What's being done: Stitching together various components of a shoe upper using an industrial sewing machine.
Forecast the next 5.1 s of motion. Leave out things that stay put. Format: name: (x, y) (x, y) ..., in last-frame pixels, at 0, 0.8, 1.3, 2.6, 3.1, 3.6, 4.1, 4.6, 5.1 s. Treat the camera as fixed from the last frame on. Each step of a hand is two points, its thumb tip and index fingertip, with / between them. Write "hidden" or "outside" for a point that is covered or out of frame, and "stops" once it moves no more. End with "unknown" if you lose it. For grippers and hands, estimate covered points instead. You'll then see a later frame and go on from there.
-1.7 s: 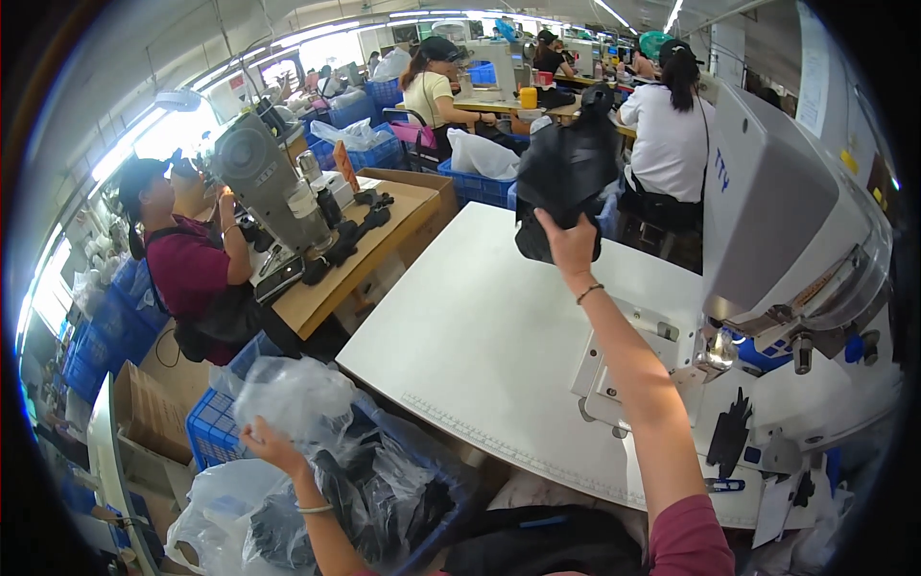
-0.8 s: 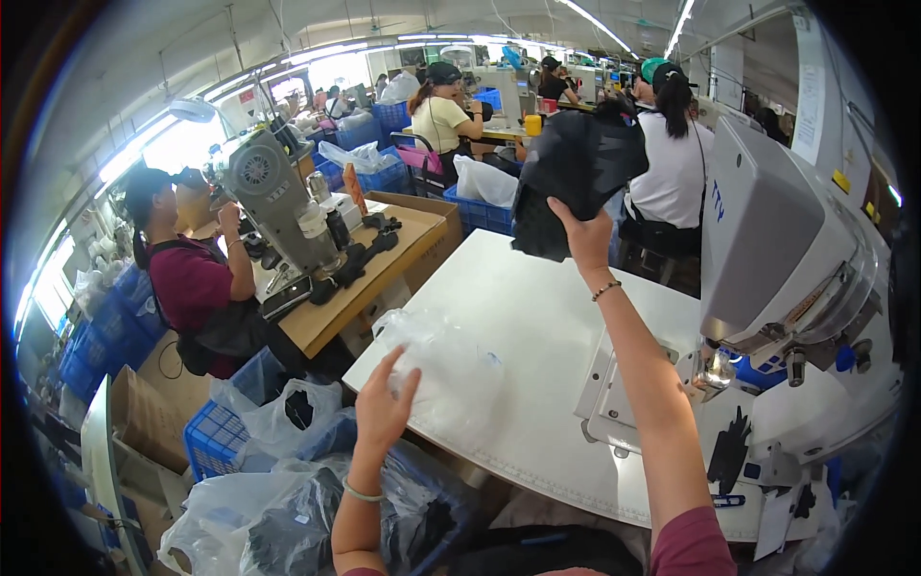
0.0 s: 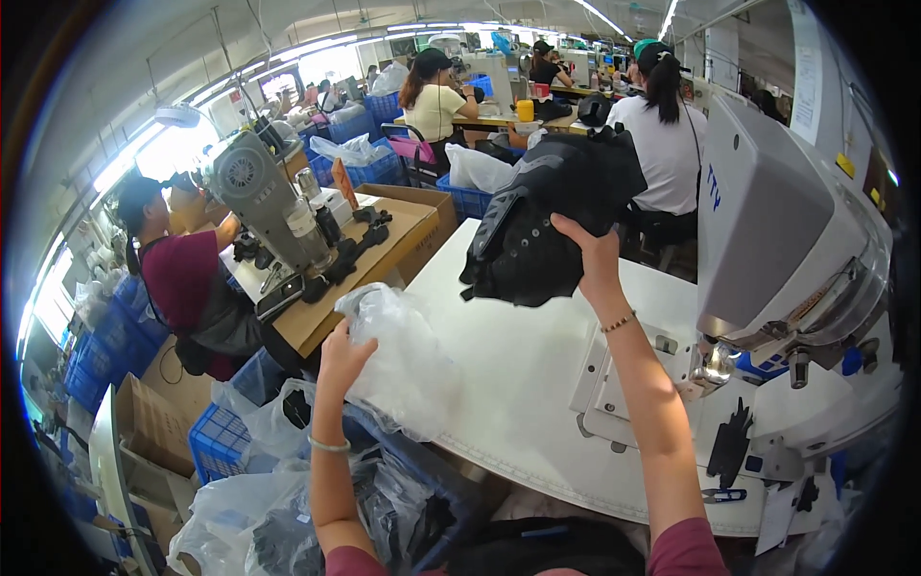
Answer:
stack of black shoe uppers: (547, 219) (535, 390) (570, 399) (518, 419) (512, 418) (483, 446) (527, 408) (557, 395) (561, 386)
clear plastic bag: (396, 357) (421, 256) (418, 290) (528, 303) (457, 272) (500, 299) (547, 302) (513, 300) (567, 384)
left hand: (369, 342)/(350, 318) (403, 242)/(412, 234) (408, 252)/(407, 240) (455, 312)/(464, 311) (506, 317)/(532, 293) (472, 277)/(483, 286) (499, 325)/(498, 321) (475, 324)/(469, 296) (529, 529)/(574, 514)
right hand: (558, 218)/(563, 205) (592, 457)/(567, 394) (630, 432)/(604, 379) (539, 390)/(521, 392) (534, 364)/(521, 363) (521, 426)/(504, 412) (562, 367)/(543, 375) (601, 367)/(577, 369) (605, 356)/(587, 355)

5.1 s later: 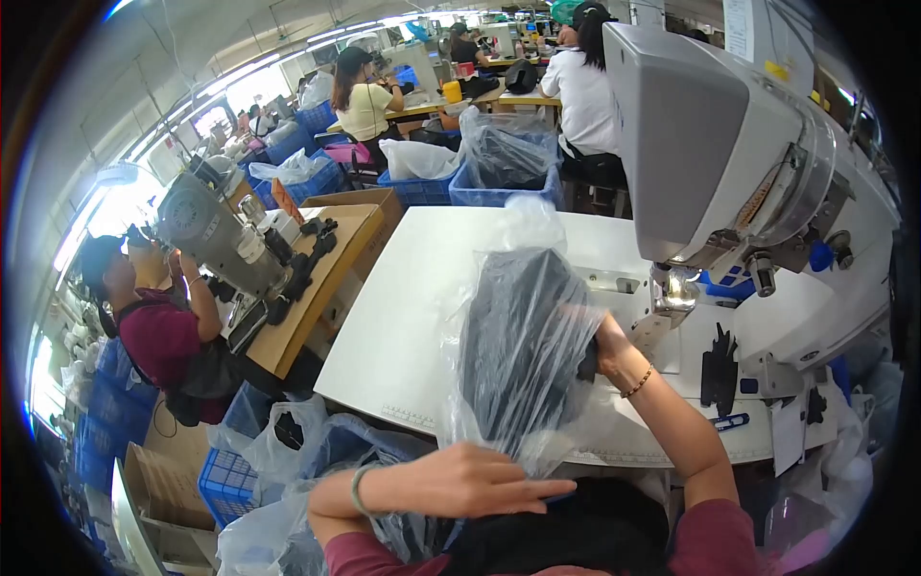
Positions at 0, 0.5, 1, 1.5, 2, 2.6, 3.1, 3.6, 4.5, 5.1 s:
stack of black shoe uppers: (525, 346) (477, 280) (477, 264) (478, 267) (452, 279) (470, 277) (334, 397) (240, 507) outside outside
clear plastic bag: (521, 338) (478, 304) (485, 313) (507, 295) (448, 341) (481, 287) (291, 402) (208, 514) outside outside
clear plastic bag: (299, 547) (299, 547) (299, 547) (299, 547) (299, 547) (299, 547) (299, 547) (299, 547) (299, 547) (327, 525)
stack of black shoe uppers with gray pattern: hidden hidden hidden (289, 552) (289, 552) (289, 552) (289, 552) (289, 552) (289, 552) (318, 530)
left hand: (521, 493)/(560, 468) (406, 378)/(398, 334) (365, 361)/(354, 348) (486, 368)/(479, 362) (403, 371)/(374, 334) (518, 338)/(510, 328) (319, 407)/(317, 381) (151, 513)/(136, 497) outside outside
right hand: (563, 307)/(545, 309) (557, 262)/(529, 253) (484, 306)/(497, 263) (488, 311)/(494, 275) (569, 407)/(566, 385) (497, 381)/(483, 348) (378, 410)/(352, 356) (395, 512)/(375, 475) (346, 573)/(345, 570) (343, 563)/(333, 566)

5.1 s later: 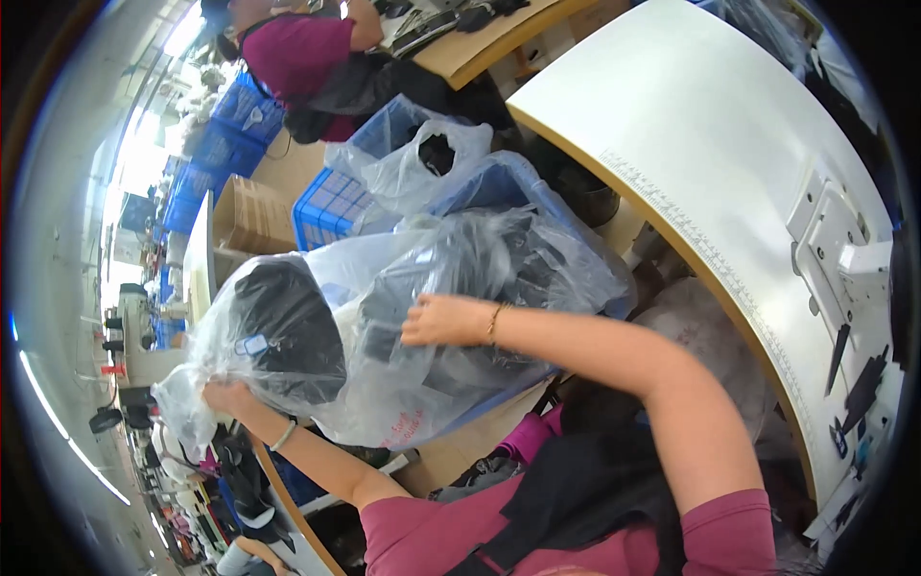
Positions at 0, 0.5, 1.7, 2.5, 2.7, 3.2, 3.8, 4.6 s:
stack of black shoe uppers: (285, 328) (372, 314) stops
clear plastic bag: (262, 338) (369, 318) stops
clear plastic bag: (439, 281) (495, 273) (515, 262) (516, 269) (509, 265) (541, 296) stops
stack of black shoe uppers with gray pattern: (432, 285) (492, 266) (509, 261) outside (746, 2) (767, 115) (783, 114) (773, 160)
stack of black shoe uppers with gray pattern: hidden hidden hidden hidden outside (754, 111) (767, 113) (752, 160)
left hand: (250, 335)/(258, 325) (439, 319)/(442, 311) (448, 261)/(432, 239) (425, 233)/(415, 212) (422, 245)/(413, 221) (686, 158)/(669, 126) (679, 194)/(719, 130) (683, 203)/(704, 192)
right hand: (427, 335)/(413, 334) (578, 216)/(559, 197) (518, 300)/(494, 266) unknown

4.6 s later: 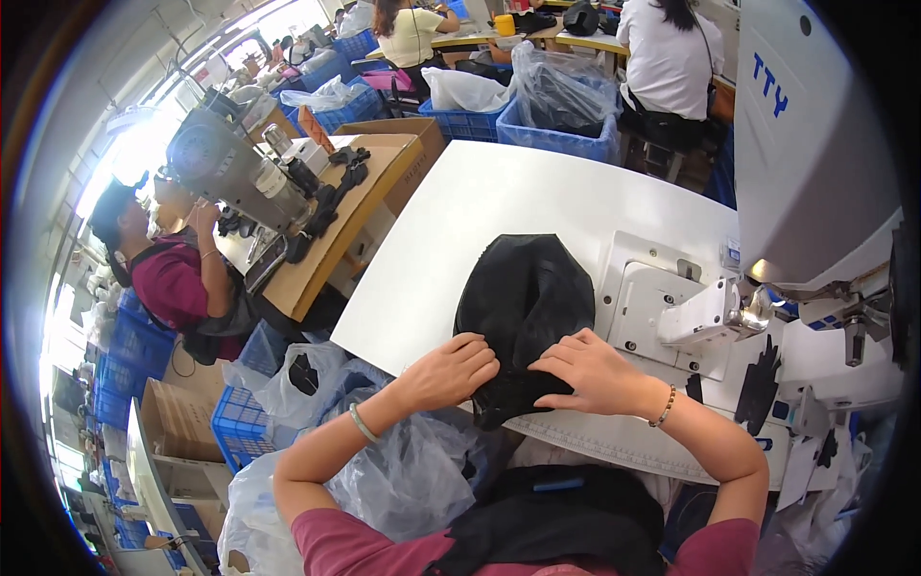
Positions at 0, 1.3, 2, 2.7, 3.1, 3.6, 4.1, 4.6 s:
stack of black shoe uppers with gray pattern: (524, 324) (499, 311) (446, 287) (426, 306) stops
stack of black shoe uppers with gray pattern: (527, 310) (582, 176) (614, 340) (614, 318) (607, 326) (608, 327) (574, 274) (568, 332)
left hand: (478, 377)/(492, 361) (478, 335)/(478, 288) (420, 331)/(447, 308) (518, 352)/(542, 348) (515, 342)/(537, 337) (516, 331)/(540, 331) (569, 370)/(506, 284) (530, 294)/(519, 259)
right hand: (541, 407)/(539, 367) (586, 125)/(566, 134) (718, 328)/(669, 310) (698, 302)/(660, 259) (701, 331)/(649, 288) (691, 346)/(645, 320) (588, 269)/(571, 247) (610, 292)/(612, 244)

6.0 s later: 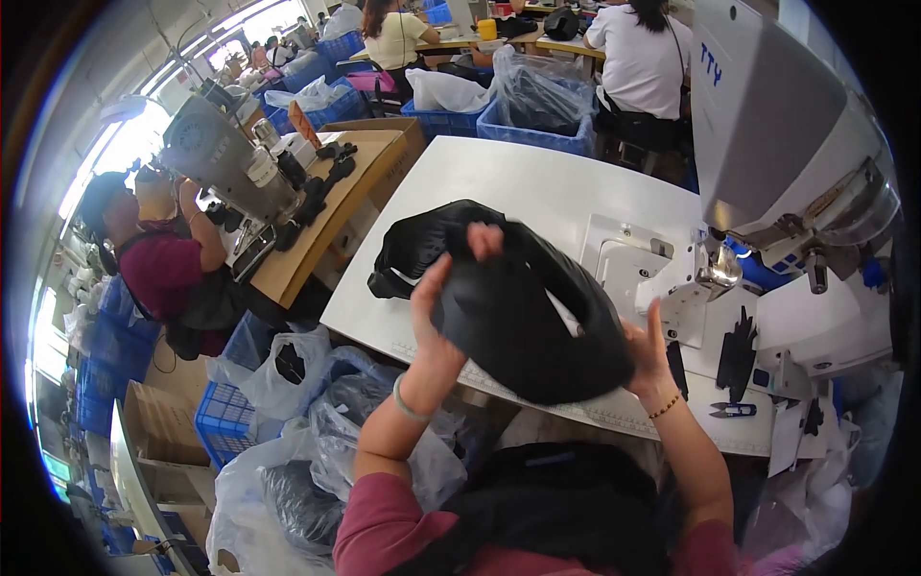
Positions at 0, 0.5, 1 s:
stack of black shoe uppers with gray pattern: (525, 314) (519, 246) (514, 243)
left hand: (444, 259)/(477, 231) (425, 231)/(436, 195) (420, 232)/(429, 197)
right hand: (658, 295)/(585, 307) (657, 248)/(587, 236) (655, 236)/(578, 228)

